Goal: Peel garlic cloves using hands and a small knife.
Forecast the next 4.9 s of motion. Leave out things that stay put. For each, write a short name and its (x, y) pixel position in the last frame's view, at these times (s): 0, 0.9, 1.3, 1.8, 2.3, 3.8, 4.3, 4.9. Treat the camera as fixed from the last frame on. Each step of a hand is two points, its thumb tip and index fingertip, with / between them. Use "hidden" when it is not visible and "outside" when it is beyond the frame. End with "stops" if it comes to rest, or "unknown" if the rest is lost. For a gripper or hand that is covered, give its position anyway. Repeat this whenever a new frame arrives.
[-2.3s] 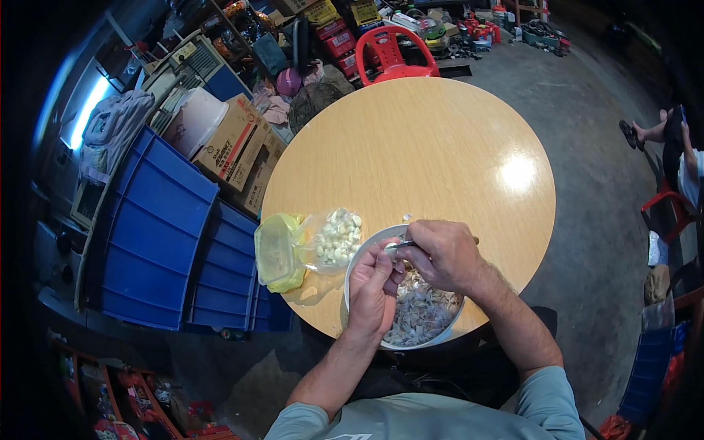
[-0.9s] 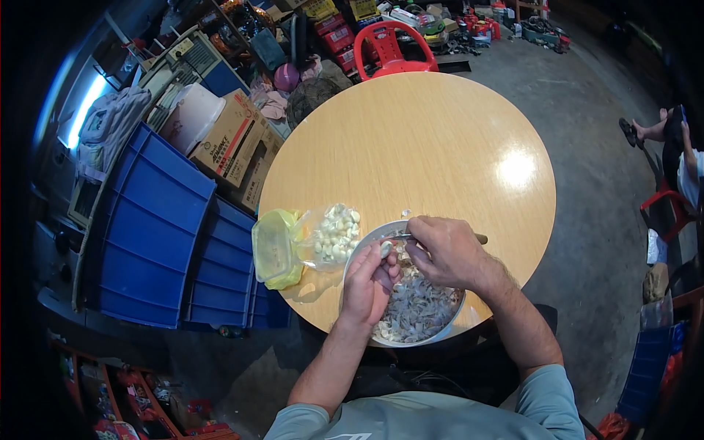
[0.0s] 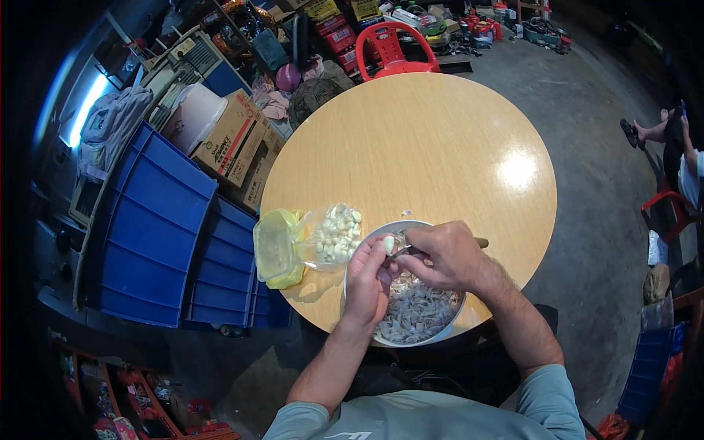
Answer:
left hand: (379, 243)/(391, 236) (387, 250)/(401, 234) (384, 249)/(399, 236) (377, 242)/(394, 232) (376, 247)/(387, 233) (384, 247)/(390, 240) (369, 246)/(372, 233) (378, 247)/(386, 241)

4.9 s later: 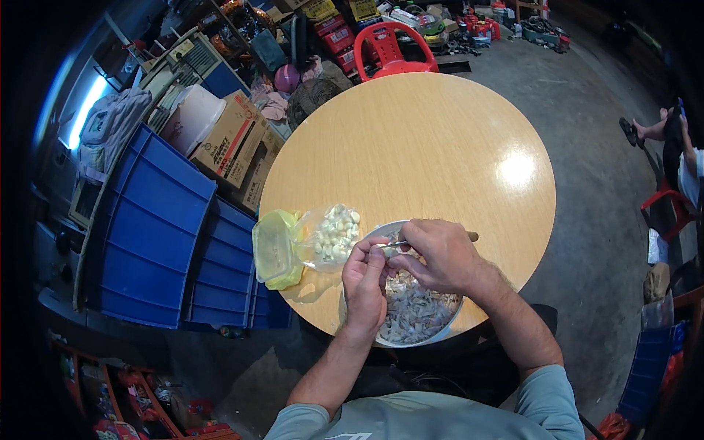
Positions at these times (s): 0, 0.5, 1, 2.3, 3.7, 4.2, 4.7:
left hand: (376, 248)/(384, 241) (381, 250)/(384, 235) (383, 252)/(385, 234) (388, 259)/(383, 241) (388, 255)/(387, 239) (380, 250)/(385, 236) (387, 253)/(389, 239)

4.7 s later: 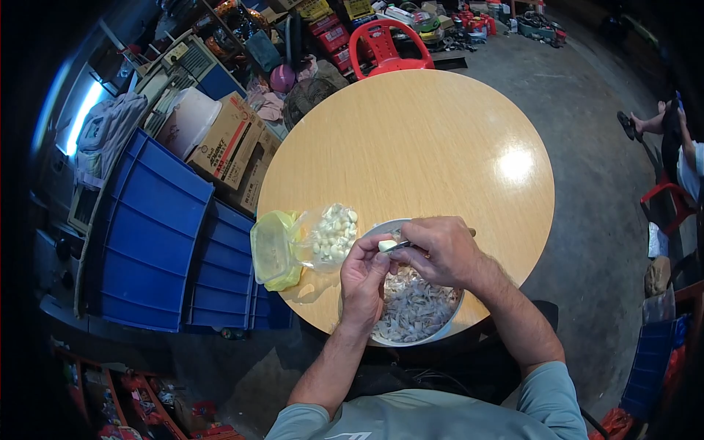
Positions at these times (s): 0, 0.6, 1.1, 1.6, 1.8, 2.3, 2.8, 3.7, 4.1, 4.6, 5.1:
small knife with wooden handle: (429, 241) (430, 233) (429, 237) (433, 236) (438, 234) (444, 236) (444, 238) (447, 233) (448, 234) (447, 235) (432, 246)
plump garlic clove: (386, 245) (376, 243) (385, 246) (380, 241) (375, 244) (325, 244) hidden hidden hidden hidden hidden
left hand: (384, 253)/(386, 238) (365, 247)/(374, 233) (380, 253)/(384, 237) (374, 250)/(377, 236) (370, 250)/(373, 237) (328, 251)/(324, 240) (311, 251)/(313, 240) (398, 274)/(405, 251) (384, 276)/(391, 265) (402, 272)/(410, 257) (408, 266)/(406, 255)
right hand: (398, 255)/(405, 239) (405, 244)/(414, 233) (397, 251)/(410, 237) (400, 249)/(413, 238) (409, 242)/(422, 234) (420, 244)/(428, 235) (420, 244)/(429, 237) (423, 237)/(431, 232) (422, 239)/(431, 232) (421, 240)/(429, 233) (408, 252)/(420, 244)

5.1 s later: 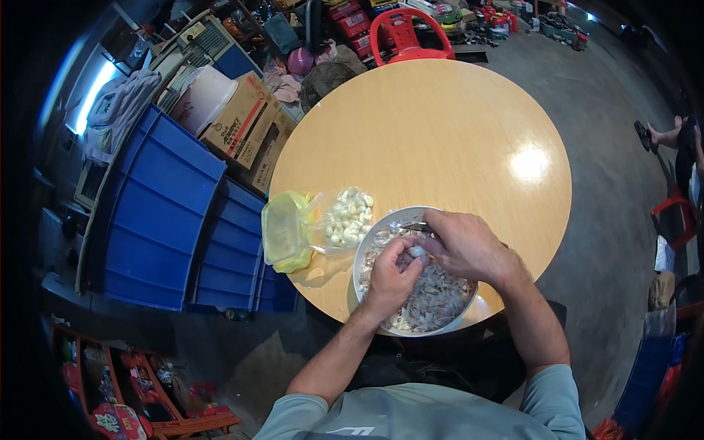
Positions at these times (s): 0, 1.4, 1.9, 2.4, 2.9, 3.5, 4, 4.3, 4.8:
small knife with wooden handle: (451, 235) (447, 232) (445, 233) (449, 237) (437, 253) (440, 291) (454, 279) (459, 273) (456, 268)
small garlic clove: (416, 252) (411, 241) (405, 240) (406, 245) (408, 256) (407, 287) (421, 267) (406, 252) (418, 257)
left hand: (424, 254)/(423, 243) (413, 244)/(411, 232) (406, 246)/(408, 232) (409, 247)/(411, 231) (410, 261)/(417, 252) (401, 289)/(416, 277) (417, 268)/(429, 259) (401, 252)/(412, 242) (412, 257)/(420, 251)
right hand: (426, 240)/(439, 232) (422, 240)/(432, 230) (415, 242)/(427, 229) (417, 242)/(436, 235) (411, 259)/(432, 257) (409, 289)/(424, 290) (422, 275)/(434, 278) (435, 267)/(445, 272) (426, 268)/(442, 262)

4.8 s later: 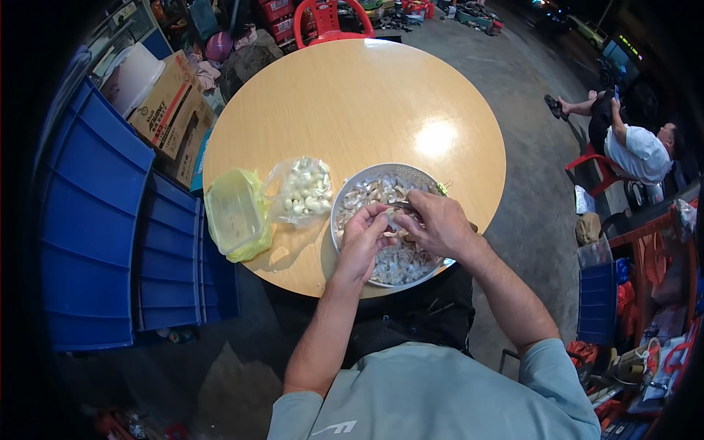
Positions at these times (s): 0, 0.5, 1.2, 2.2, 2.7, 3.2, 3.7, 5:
small garlic clove: (388, 213) (375, 208) (396, 214) (392, 221) (395, 220) (395, 215) (378, 207) (390, 212)
left hand: (384, 213)/(388, 208) (367, 203)/(373, 197) (396, 217)/(398, 211) (395, 219)/(402, 219) (395, 218)/(402, 216) (393, 215)/(401, 209) (370, 204)/(378, 201) (392, 212)/(396, 206)
right hand: (403, 219)/(416, 212) (405, 229)/(419, 225) (406, 216)/(418, 210) (405, 230)/(416, 216) (406, 226)/(418, 215) (403, 223)/(419, 217) (408, 224)/(423, 221) (412, 206)/(423, 201)

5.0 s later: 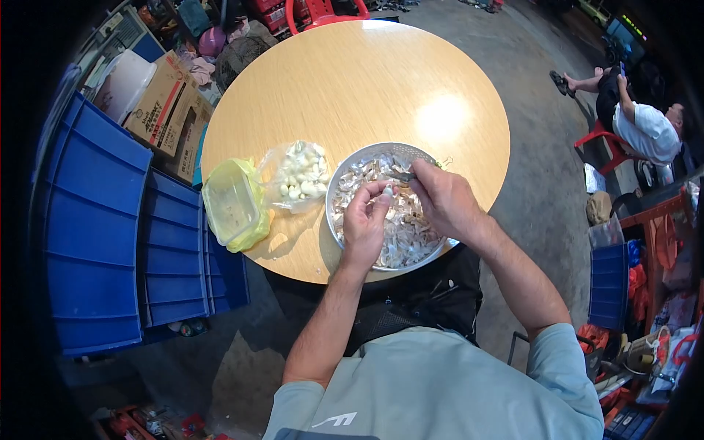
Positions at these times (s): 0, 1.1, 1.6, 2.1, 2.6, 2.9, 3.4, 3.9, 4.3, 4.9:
left hand: (389, 193)/(393, 186) (400, 198)/(400, 184) (391, 195)/(399, 188) (369, 191)/(382, 188) (369, 192)/(377, 188) (376, 193)/(372, 187) (383, 206)/(382, 192) (370, 217)/(365, 213) (343, 269)/(349, 257) (377, 316)/(375, 309)
right hand: (409, 185)/(420, 180) (405, 194)/(420, 194) (406, 195)/(420, 199) (406, 196)/(419, 200) (408, 199)/(421, 192) (413, 190)/(419, 183) (412, 184)/(408, 174) (408, 178)/(407, 169) (429, 281)/(421, 274) (398, 309)/(393, 304)

